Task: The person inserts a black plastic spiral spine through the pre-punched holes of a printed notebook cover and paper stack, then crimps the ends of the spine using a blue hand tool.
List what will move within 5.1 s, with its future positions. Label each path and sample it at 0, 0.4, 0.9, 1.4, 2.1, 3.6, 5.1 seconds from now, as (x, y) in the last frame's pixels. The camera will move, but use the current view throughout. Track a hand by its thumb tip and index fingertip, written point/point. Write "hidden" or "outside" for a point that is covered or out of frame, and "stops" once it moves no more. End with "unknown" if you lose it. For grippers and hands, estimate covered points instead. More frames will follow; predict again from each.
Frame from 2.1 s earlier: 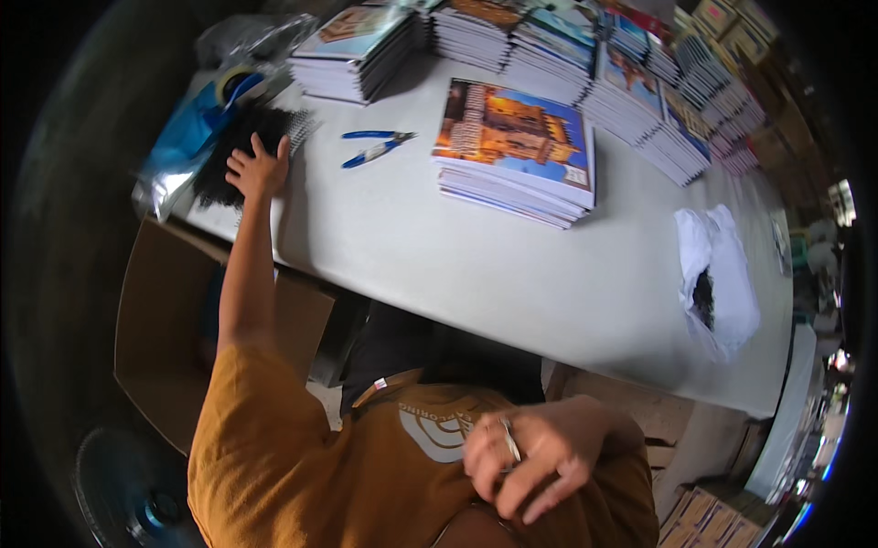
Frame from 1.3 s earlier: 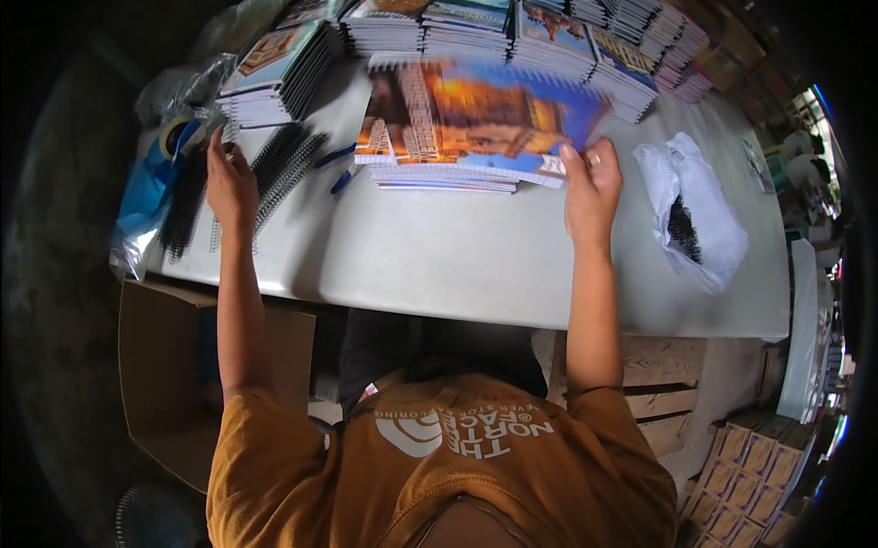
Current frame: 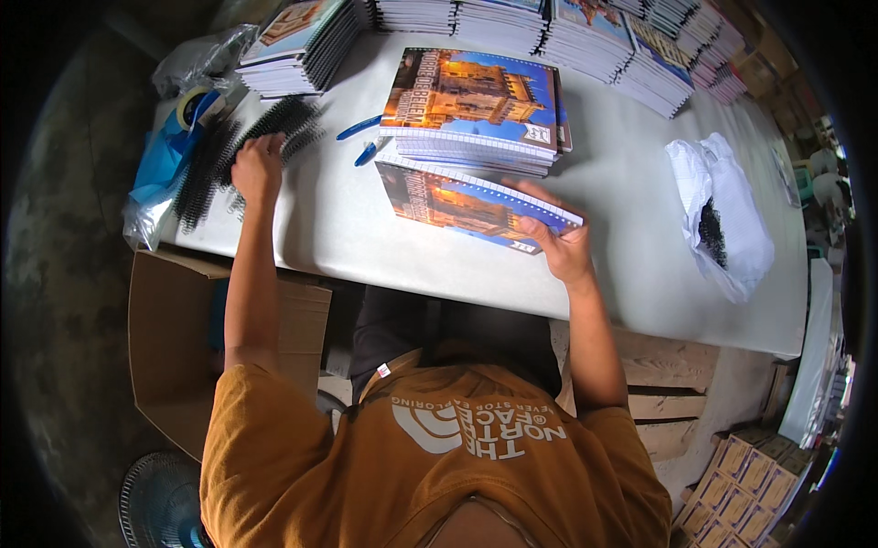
notebook with castle cover: (473, 207) (476, 189) (455, 192) (469, 237) (478, 202) (456, 213) (431, 259)
black spiral coil: hidden hidden hidden hidden (263, 178) (325, 185) (322, 201)
left hand: (280, 136)/(271, 137) (291, 149)/(292, 137) (421, 261)/(372, 164) (408, 236)/(396, 200) (276, 168)/(268, 163) (351, 185)/(351, 167) (433, 309)/(399, 244)
right hand: (524, 215)/(518, 188) (528, 206)/(524, 180) (498, 237)/(497, 205) (535, 224)/(547, 213) (531, 218)/(532, 197) (504, 228)/(496, 201) (461, 273)/(455, 248)

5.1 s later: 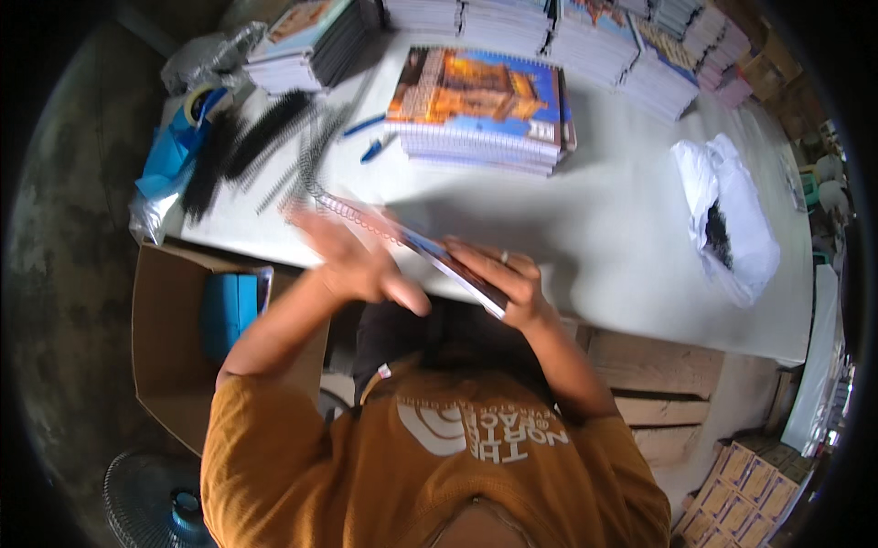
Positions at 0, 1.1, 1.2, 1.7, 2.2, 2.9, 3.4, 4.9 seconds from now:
notebook with castle cover: (432, 255) (419, 220) (439, 214) (540, 282) (619, 224) stops
notebook with castle cover: (476, 95) (476, 95) (476, 95) (476, 95) (480, 93) (492, 231) (501, 225) (485, 239)
black spiral coil: (324, 196) (411, 206) (432, 192) (588, 261) (648, 203) (644, 197) stops
black spiral coil: hidden hidden hidden hidden hidden (315, 166) (370, 188) (370, 186)
left hand: (434, 306)/(400, 239) (476, 346)/(467, 272) (496, 346)/(467, 251) (525, 238)/(535, 226) (494, 145)/(499, 109) (319, 136)/(306, 142) (393, 177)/(395, 189) (396, 198)/(406, 158)
right hand: (462, 269)/(456, 243) (456, 265)/(460, 220) (452, 301)/(462, 238) (554, 247)/(559, 236) (597, 204)/(612, 175) (546, 247)/(551, 227) (548, 244)/(549, 220) (535, 258)/(523, 229)

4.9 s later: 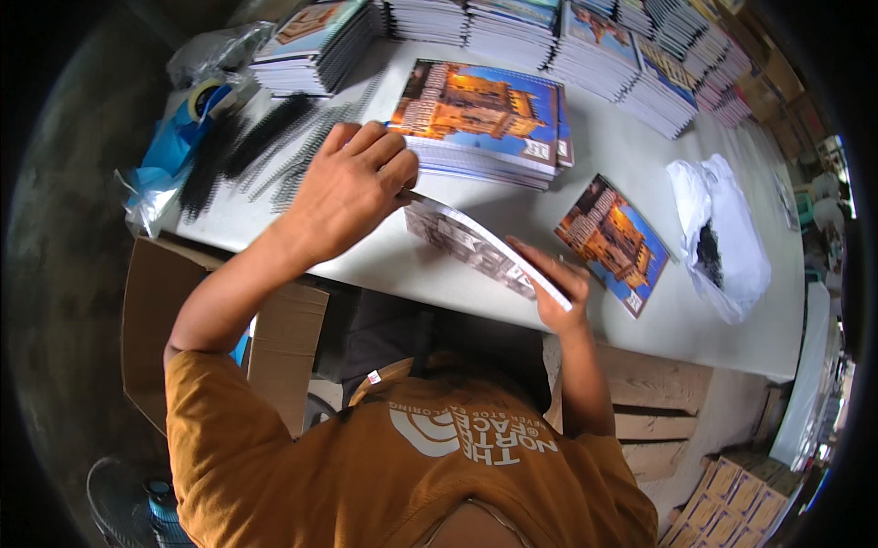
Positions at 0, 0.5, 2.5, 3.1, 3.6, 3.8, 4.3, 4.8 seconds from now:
notebook with castle cover: (480, 251) (473, 276) (467, 293) (501, 327) (500, 301) (578, 266) (604, 238) (610, 240)
notebook with castle cover: (476, 108) (476, 108) (476, 108) (476, 108) (476, 108) (476, 108) (476, 108) (526, 224)
black spiral coil: (370, 192) (369, 200) (399, 211) (546, 290) (558, 297) (584, 305) (578, 272) (583, 271)
left hand: (395, 205)/(407, 166) (427, 318)/(400, 224) (410, 291)/(446, 272) (486, 256)/(490, 245) (478, 258)/(492, 245) (540, 232)/(523, 148) (566, 221)/(572, 193) (466, 251)/(483, 236)
right hand: (528, 271)/(519, 242) (491, 294)/(492, 270) (449, 281)/(461, 242) (508, 270)/(513, 256) (506, 275)/(519, 260) (634, 263)/(655, 246) (616, 299)/(642, 302) (617, 265)/(590, 216)

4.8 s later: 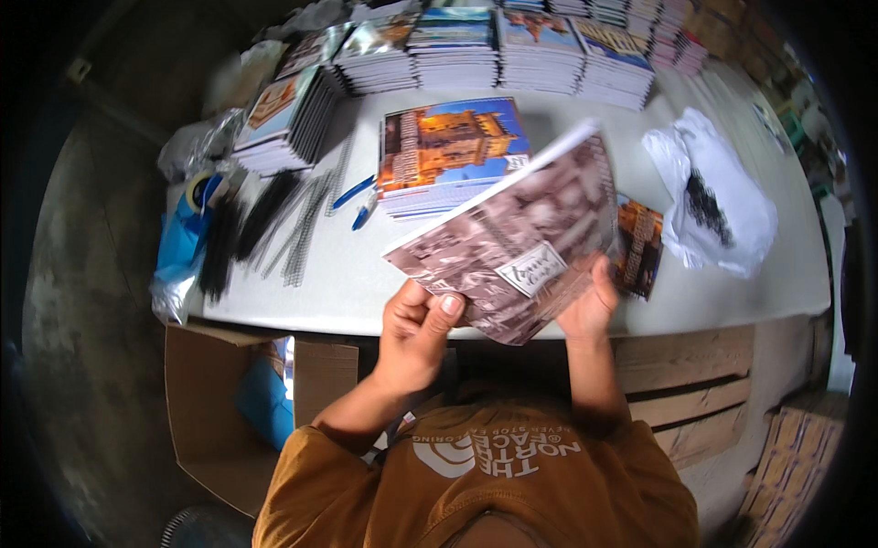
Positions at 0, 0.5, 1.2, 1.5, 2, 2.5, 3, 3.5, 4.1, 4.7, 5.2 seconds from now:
notebook with castle cover: (514, 244) (484, 277) (473, 264) (472, 262) (468, 274) (448, 304) (457, 316) (440, 323) (449, 315) (413, 274) (512, 326)
black spiral coil: hidden (345, 147) (356, 238) (356, 246) (355, 239) (330, 249) (354, 273) (328, 270) (380, 269) (417, 261) (556, 288)
left hand: (448, 288)/(462, 270) (350, 150)/(337, 146) (363, 231)/(365, 241) (361, 238)/(361, 250) (375, 261)/(379, 214) (344, 276)/(240, 230) (441, 368)/(417, 317) (435, 359)/(369, 287) (470, 387)/(446, 303) (486, 389)/(484, 319) (484, 268)/(488, 253)
right hand: (606, 260)/(570, 220) (527, 287)/(522, 263) (522, 274)/(519, 249) (521, 276)/(519, 253) (515, 284)/(505, 259) (485, 322)/(476, 302) (480, 329)/(475, 310) (459, 331)/(452, 311) (456, 322)/(445, 290) (459, 311)/(452, 268) (512, 275)/(514, 259)

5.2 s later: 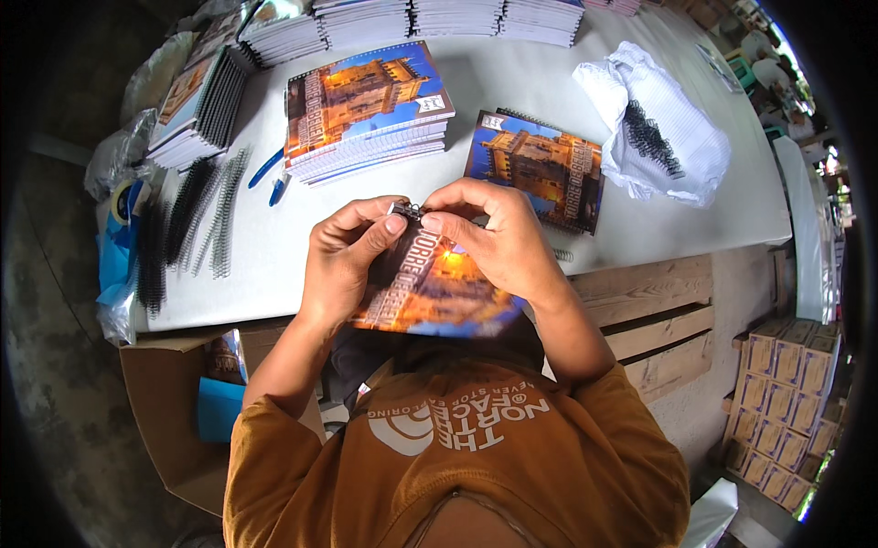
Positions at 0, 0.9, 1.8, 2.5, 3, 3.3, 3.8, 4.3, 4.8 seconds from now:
notebook with castle cover: (439, 278) (524, 168) stops
notebook with castle cover: (366, 97) (365, 103) (414, 207) (410, 214) (411, 221) (407, 226) (390, 261) (398, 267) (384, 278)
black spiral coil: (480, 230) (553, 126) stops
black spiral coil: hidden hidden (207, 190) (284, 212) (273, 213) (276, 216) (250, 240) (281, 233) (282, 243)
left hand: (396, 220)/(400, 204) (375, 149)/(374, 118) (207, 185)/(202, 188) (290, 188)/(302, 228) (297, 211)/(292, 203) (298, 203)/(284, 187) (311, 273)/(212, 229) (388, 343)/(347, 278) (385, 326)/(315, 267)
right hand: (428, 223)/(429, 205) (504, 175)/(527, 130) (460, 211)/(452, 187) (460, 211)/(448, 192) (461, 223)/(449, 200) (450, 233)/(433, 211) (428, 273)/(414, 250) (416, 271)/(403, 247) (396, 287)/(384, 262)

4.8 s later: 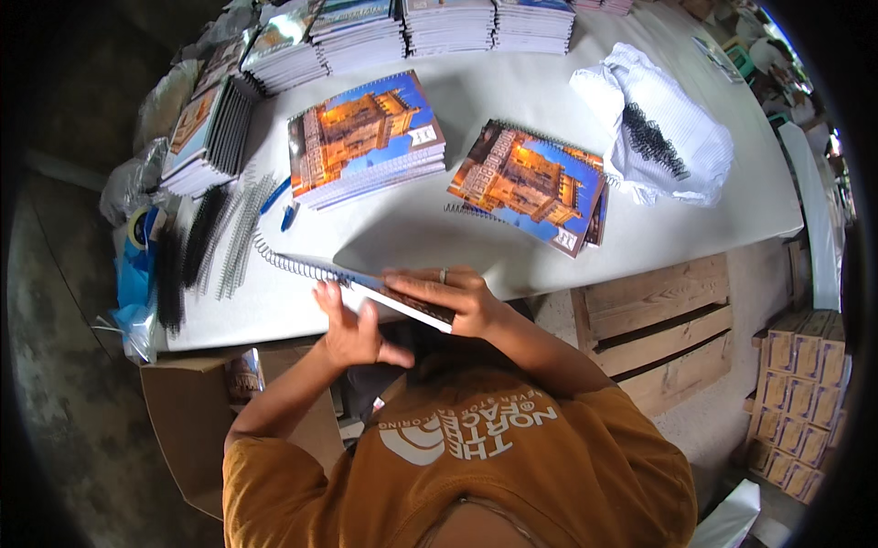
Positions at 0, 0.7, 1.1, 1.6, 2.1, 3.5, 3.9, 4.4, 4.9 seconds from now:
notebook with castle cover: (395, 297) (384, 298) (421, 296) (458, 327) (515, 238) (520, 197) stops
notebook with castle cover: (364, 130) (364, 130) (364, 130) (364, 130) (364, 130) (418, 236) (422, 222) (420, 223) (413, 236)
black spiral coil: (295, 266) (274, 256) (315, 255) (480, 269) (553, 242) hidden hidden hidden hidden
black spiral coil: hidden hidden hidden hidden hidden (235, 215) (279, 214) (296, 219) (284, 225)
left hand: (395, 344)/(326, 289) (428, 331)/(406, 299) (439, 336)/(400, 246) (403, 273)/(409, 252) (459, 219)/(466, 209) (238, 220)/(231, 220) (281, 233)/(301, 221) (303, 213)/(307, 228) (304, 229)/(292, 220)
right hand: (406, 306)/(392, 283) (393, 306)/(374, 281) (401, 303)/(383, 276) (436, 270)/(440, 251) (496, 231)/(508, 220) (457, 244)/(448, 208) (462, 229)/(452, 201) (461, 227)/(451, 205) (459, 239)/(445, 219)

